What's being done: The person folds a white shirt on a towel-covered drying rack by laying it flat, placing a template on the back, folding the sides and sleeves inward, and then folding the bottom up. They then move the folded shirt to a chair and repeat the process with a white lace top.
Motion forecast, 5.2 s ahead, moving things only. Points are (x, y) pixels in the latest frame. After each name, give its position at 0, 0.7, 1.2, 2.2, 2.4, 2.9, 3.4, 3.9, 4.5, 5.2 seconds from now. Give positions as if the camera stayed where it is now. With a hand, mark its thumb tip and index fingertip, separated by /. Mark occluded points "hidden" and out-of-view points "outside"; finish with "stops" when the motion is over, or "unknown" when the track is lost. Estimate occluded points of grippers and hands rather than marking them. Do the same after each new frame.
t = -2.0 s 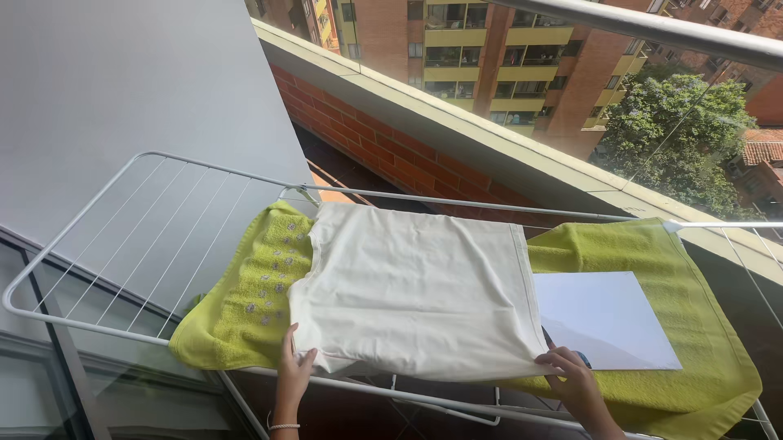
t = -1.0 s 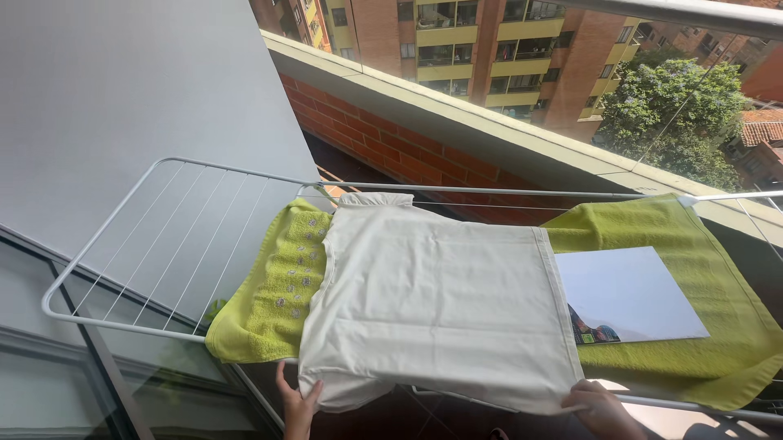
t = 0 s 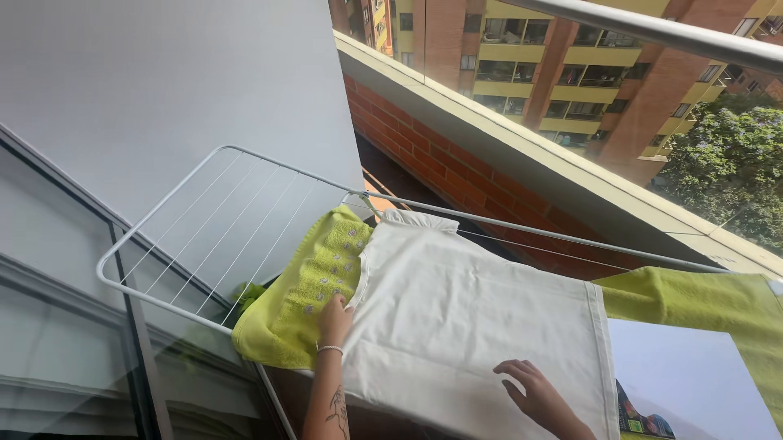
white shirt: (477, 336) (470, 328) (465, 323) (469, 334) (469, 335) (469, 335) (458, 333) (458, 333) (463, 328) (465, 327)
left hand: (352, 306)/(346, 302) (369, 255)/(360, 249) (364, 246)/(363, 240) (408, 240)/(406, 238) (401, 242)/(407, 228) (391, 232)/(391, 216) (375, 302)/(370, 280) (368, 273)/(357, 261) (388, 220)/(377, 227) (387, 235)/(386, 240)
right hand: (503, 383)/(493, 375) (406, 359)/(394, 344) (348, 343)/(338, 323) (346, 335)/(335, 320) (345, 347)/(331, 327) (342, 342)/(336, 320) (554, 381)/(562, 360) (609, 341)/(604, 326) (577, 279)/(584, 285) (557, 283)/(571, 282)

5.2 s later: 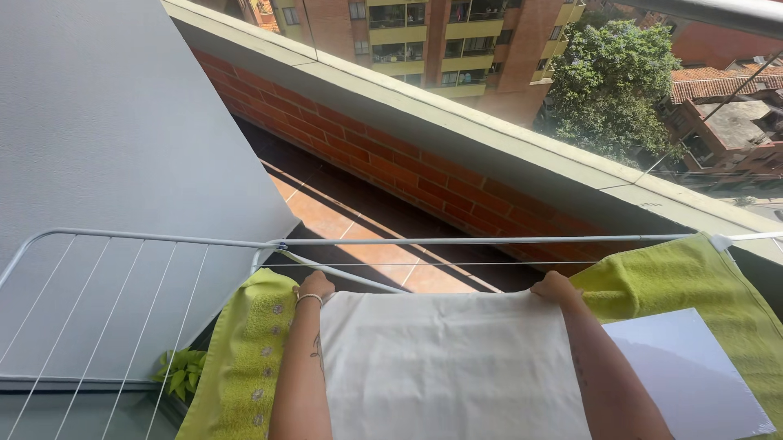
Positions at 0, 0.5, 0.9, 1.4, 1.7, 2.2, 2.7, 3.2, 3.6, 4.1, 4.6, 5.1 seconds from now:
white shirt: (447, 369) (448, 364) (451, 352) (449, 357) (451, 353) (453, 397) stops
white folding template board: (685, 376) (685, 376) (685, 376) (685, 376) (685, 376) (685, 376) (685, 376) (685, 376) (646, 378) (710, 384) (717, 335) (569, 363)
left hand: (327, 284)/(327, 288) (320, 287)/(333, 237) (319, 270)/(335, 241) (334, 261)/(333, 250) (326, 258)/(331, 233) (371, 300)/(368, 283) (392, 396)/(387, 364) (319, 408)/(298, 380) (398, 428)/(378, 402) (504, 425)/(488, 398) outside/(605, 410) (551, 416)/(574, 396)
right hand: (531, 292)/(542, 282) (533, 272)/(540, 254) (571, 261)/(566, 253) (553, 264)/(550, 254) (559, 253)/(565, 239) (526, 311)/(526, 290) (538, 389)/(540, 358) (709, 404)/(734, 392) (727, 396)/(740, 388) outside outside (685, 393)/(670, 373)

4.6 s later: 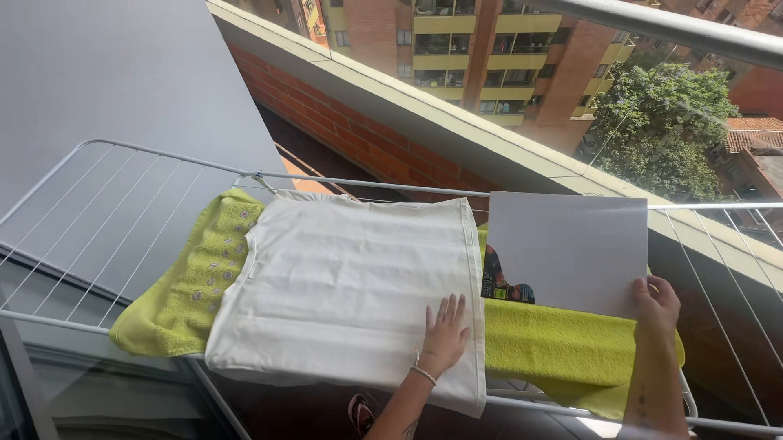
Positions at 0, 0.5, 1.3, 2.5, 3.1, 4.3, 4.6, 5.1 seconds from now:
white folding template board: (566, 253) (429, 245) (339, 279) (298, 275) (298, 273) (297, 276) (298, 279) (313, 246)
left hand: (469, 327)/(464, 296) (409, 279)/(418, 255) (310, 313)/(308, 300) (259, 319)/(244, 300) (260, 317)/(245, 301) (244, 310)/(247, 299) (240, 312)/(243, 303) (224, 324)/(216, 311)
right hand: (641, 279)/(640, 276) (492, 255)/(488, 244) (385, 301)/(384, 290) (341, 303)/(352, 284) (329, 320)/(345, 289) (349, 332)/(355, 305) (349, 335)/(354, 307) (369, 334)/(368, 314)

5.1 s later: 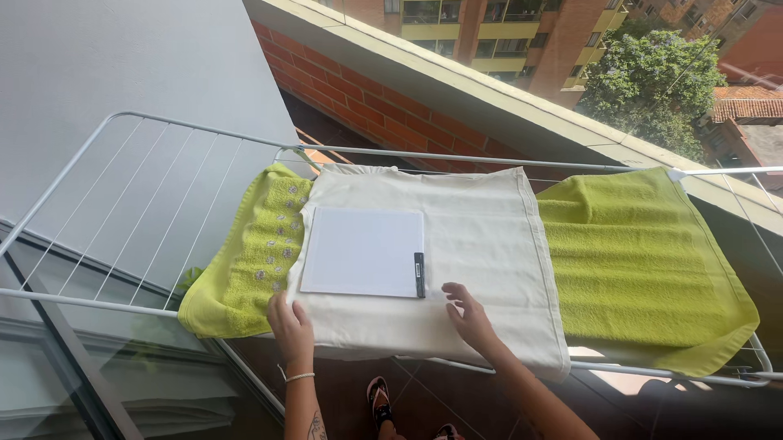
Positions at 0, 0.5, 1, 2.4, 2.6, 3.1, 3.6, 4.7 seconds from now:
white shirt: (431, 266) (426, 265) (427, 279) (422, 248) (419, 240) (424, 242) (422, 241) (432, 245)
left hand: (293, 300)/(283, 288) (306, 349)/(302, 330) (327, 396)/(333, 381) (326, 195)/(339, 204) (319, 197)/(329, 196) (300, 283)/(287, 285) (289, 285)/(282, 288) (331, 208)/(337, 197)
right hand: (448, 305)/(444, 285) (574, 399)/(565, 381) (550, 383)/(542, 384) (530, 260)/(527, 258) (483, 257)/(483, 250) (376, 279)/(369, 276) (358, 277)/(359, 278) (382, 243)/(390, 235)

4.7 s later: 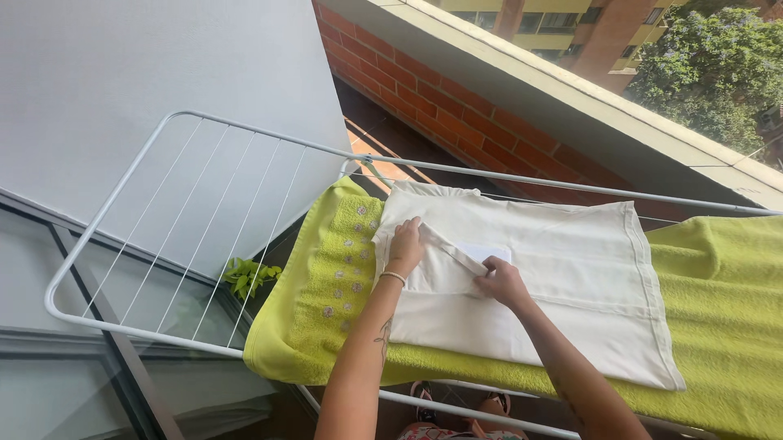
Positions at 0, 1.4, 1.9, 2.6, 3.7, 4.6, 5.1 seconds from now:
white shirt: (524, 286) (525, 281) (522, 282) (515, 279) (518, 274) (516, 298) (509, 309)
left hand: (414, 236)/(419, 223) (414, 268)/(429, 257) (395, 265)/(409, 252) (412, 190)/(410, 179) (413, 178)/(396, 167) (394, 227)/(404, 211) (387, 307)/(400, 303)
right hand: (473, 284)/(480, 273) (462, 296)/(452, 287) (473, 302)/(465, 294) (612, 239)/(602, 237) (624, 201)/(628, 201) (689, 249)/(683, 241) (670, 323)/(660, 323)

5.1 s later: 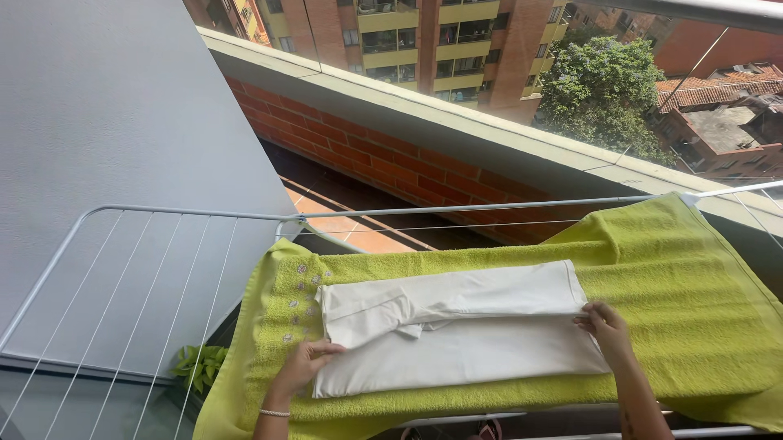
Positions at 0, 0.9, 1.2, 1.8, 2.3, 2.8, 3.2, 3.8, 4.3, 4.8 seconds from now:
left hand: (335, 357)/(347, 351) (391, 317)/(393, 305) (441, 320)/(450, 315) (459, 331)/(469, 324) (489, 326)/(495, 323) (490, 328)/(497, 323) (488, 327)/(497, 322) (484, 337)/(495, 333) (524, 338)/(524, 323) (607, 342)/(606, 326)
right hand: (591, 308)/(583, 310) (582, 329)/(595, 316) (582, 322)/(592, 310) (570, 295)/(577, 284) (585, 342)/(587, 302) (583, 334)/(588, 313) (589, 325)/(590, 308) (594, 332)/(595, 334) (596, 317)/(598, 314) (588, 304)/(594, 290)

